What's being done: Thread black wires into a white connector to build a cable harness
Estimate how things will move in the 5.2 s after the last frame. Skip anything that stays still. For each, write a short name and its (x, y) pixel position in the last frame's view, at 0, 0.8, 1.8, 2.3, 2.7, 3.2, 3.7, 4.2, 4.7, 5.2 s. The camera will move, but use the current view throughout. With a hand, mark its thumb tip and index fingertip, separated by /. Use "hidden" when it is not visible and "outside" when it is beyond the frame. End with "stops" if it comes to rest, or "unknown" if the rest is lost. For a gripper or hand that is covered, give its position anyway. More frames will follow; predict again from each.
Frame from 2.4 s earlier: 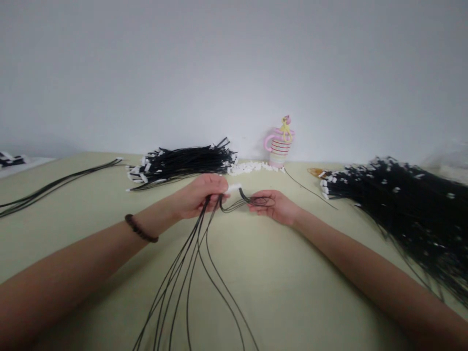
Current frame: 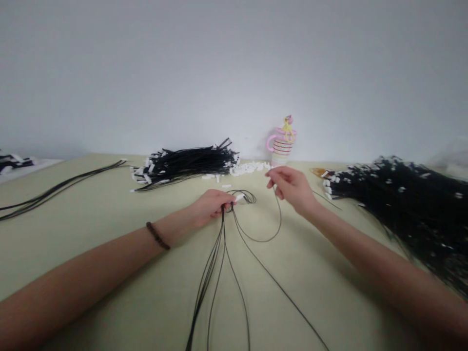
black wire harness with white connector: (234, 205) (235, 206) (238, 212) (237, 213) (236, 207) (223, 203) (233, 208) stops
left hand: (238, 199)/(232, 206) (239, 200)/(232, 208) (242, 205)/(239, 213) (243, 206)/(238, 215) (240, 201)/(235, 209) (228, 195)/(220, 201) (240, 203)/(235, 211) (236, 195)/(230, 204) (236, 198)/(232, 205) (236, 199)/(232, 206)
right hand: (271, 173)/(268, 177) (250, 210)/(251, 218) (253, 213)/(256, 219) (252, 214)/(249, 217) (252, 210)/(250, 211) (255, 204)/(252, 204) (248, 214)/(243, 209) (256, 200)/(243, 200) (315, 137)/(305, 142) (253, 211)/(252, 219)

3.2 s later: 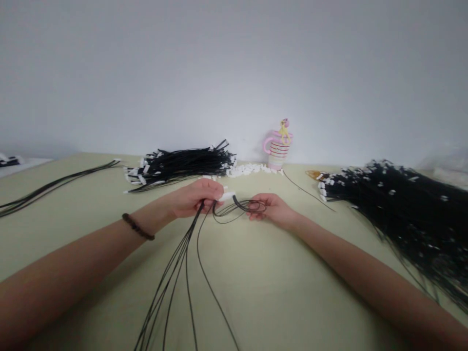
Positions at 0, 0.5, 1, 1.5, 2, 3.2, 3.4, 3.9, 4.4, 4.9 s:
black wire harness with white connector: (219, 205) (229, 210) (227, 205) (228, 206) (228, 207) (229, 209) (229, 210) (231, 216) (231, 215) (233, 212)
left hand: (224, 197)/(215, 203) (236, 205)/(231, 213) (232, 197)/(226, 206) (232, 200)/(228, 207) (232, 201)/(228, 208) (234, 204)/(231, 211) (234, 204)/(232, 211) (235, 211)/(229, 217) (235, 211)/(231, 216) (238, 204)/(232, 214)
right hand: (251, 206)/(248, 206) (244, 216)/(239, 211) (252, 202)/(239, 202) (309, 141)/(299, 146) (249, 213)/(248, 221) (249, 213)/(248, 222) (249, 213)/(248, 222) (247, 218)/(250, 224) (246, 219)/(242, 222) (248, 215)/(245, 220)

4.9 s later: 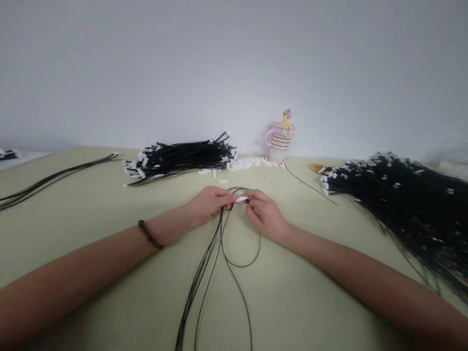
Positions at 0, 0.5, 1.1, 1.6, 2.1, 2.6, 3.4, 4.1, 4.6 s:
black wire harness with white connector: (234, 206) (236, 205) (235, 205) (229, 191) (233, 202) (232, 199) stops
left hand: (239, 197)/(233, 207) (240, 198)/(232, 208) (239, 197)/(232, 207) (230, 182)/(228, 187) (234, 194)/(230, 200) (236, 192)/(234, 198) (234, 190)/(233, 197) (231, 187)/(231, 192) (230, 187)/(228, 192)
right hand: (249, 209)/(246, 213) (249, 208)/(246, 214) (247, 209)/(245, 213) (247, 202)/(245, 202) (259, 195)/(254, 189) (238, 209)/(237, 212) (231, 215)/(230, 214) (332, 110)/(316, 108) (241, 194)/(240, 198)

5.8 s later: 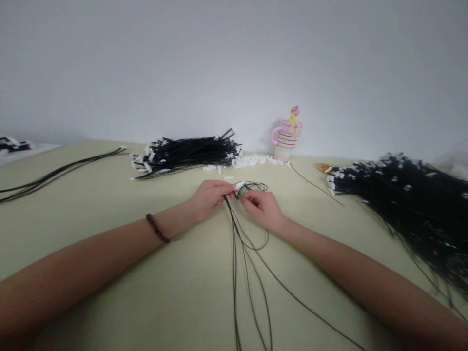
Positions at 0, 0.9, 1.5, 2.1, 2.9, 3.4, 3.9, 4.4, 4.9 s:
black wire harness with white connector: (235, 195) (236, 194) (236, 194) (236, 194) (236, 194) (240, 199) (234, 190) (224, 188) (233, 195)
left hand: (238, 186)/(236, 194) (238, 187)/(236, 194) (237, 186)/(236, 193) (237, 186)/(237, 192) (237, 186)/(237, 193) (242, 195)/(243, 200) (236, 182)/(235, 188) (225, 180)/(223, 186) (236, 189)/(236, 195)
right hand: (245, 202)/(244, 207) (246, 201)/(244, 208) (246, 200)/(244, 208) (247, 199)/(245, 207) (248, 198)/(245, 206) (246, 201)/(244, 208) (243, 197)/(239, 200) (256, 190)/(250, 186) (238, 198)/(238, 203)

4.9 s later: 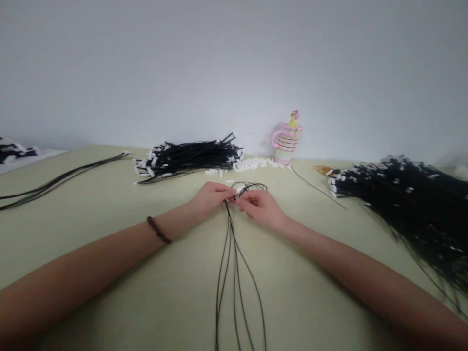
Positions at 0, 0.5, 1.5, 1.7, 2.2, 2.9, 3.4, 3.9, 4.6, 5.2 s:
black wire harness with white connector: (235, 199) (238, 199) (234, 197) (235, 198) (236, 200) (236, 199) (237, 201) (239, 207) (218, 180) (234, 197)
left hand: (238, 193)/(238, 198) (240, 194)/(240, 196) (237, 189)/(236, 195) (237, 191)/(237, 197) (239, 192)/(238, 200) (239, 192)/(238, 200) (239, 194)/(239, 200) (242, 203)/(243, 207) (221, 170)/(220, 179) (237, 193)/(236, 199)
right hand: (240, 201)/(241, 207) (234, 210)/(236, 218) (301, 140)/(294, 138) (254, 184)/(249, 182) (247, 205)/(248, 211) (248, 205)/(247, 210) (247, 205)/(245, 211) (246, 207)/(248, 216) (244, 206)/(242, 207) (248, 195)/(249, 197)

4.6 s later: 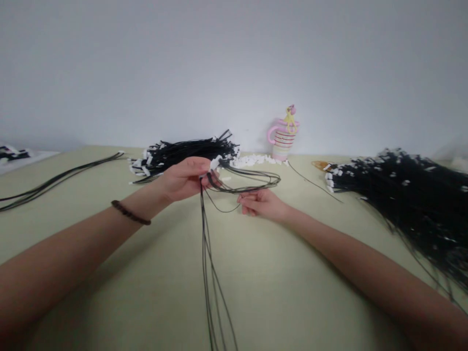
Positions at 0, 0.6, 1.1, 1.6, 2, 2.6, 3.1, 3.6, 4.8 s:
black wire harness with white connector: (213, 177) (230, 194) (233, 195) (232, 195) (233, 194) (231, 195) (230, 193) (233, 197) (234, 197)
left hand: (215, 167)/(214, 177) (233, 190)/(233, 197) (234, 191)/(235, 194) (233, 190)/(235, 194) (234, 191)/(235, 196) (233, 189)/(234, 194) (232, 186)/(233, 192) (234, 190)/(235, 196) (235, 192)/(236, 197)
right hand: (240, 203)/(238, 204) (244, 191)/(245, 194) (231, 208)/(230, 213) (231, 213)/(228, 212) (233, 214)/(234, 208) (280, 156)/(269, 161) (265, 160)/(261, 160) (244, 203)/(241, 209) (245, 202)/(241, 210)

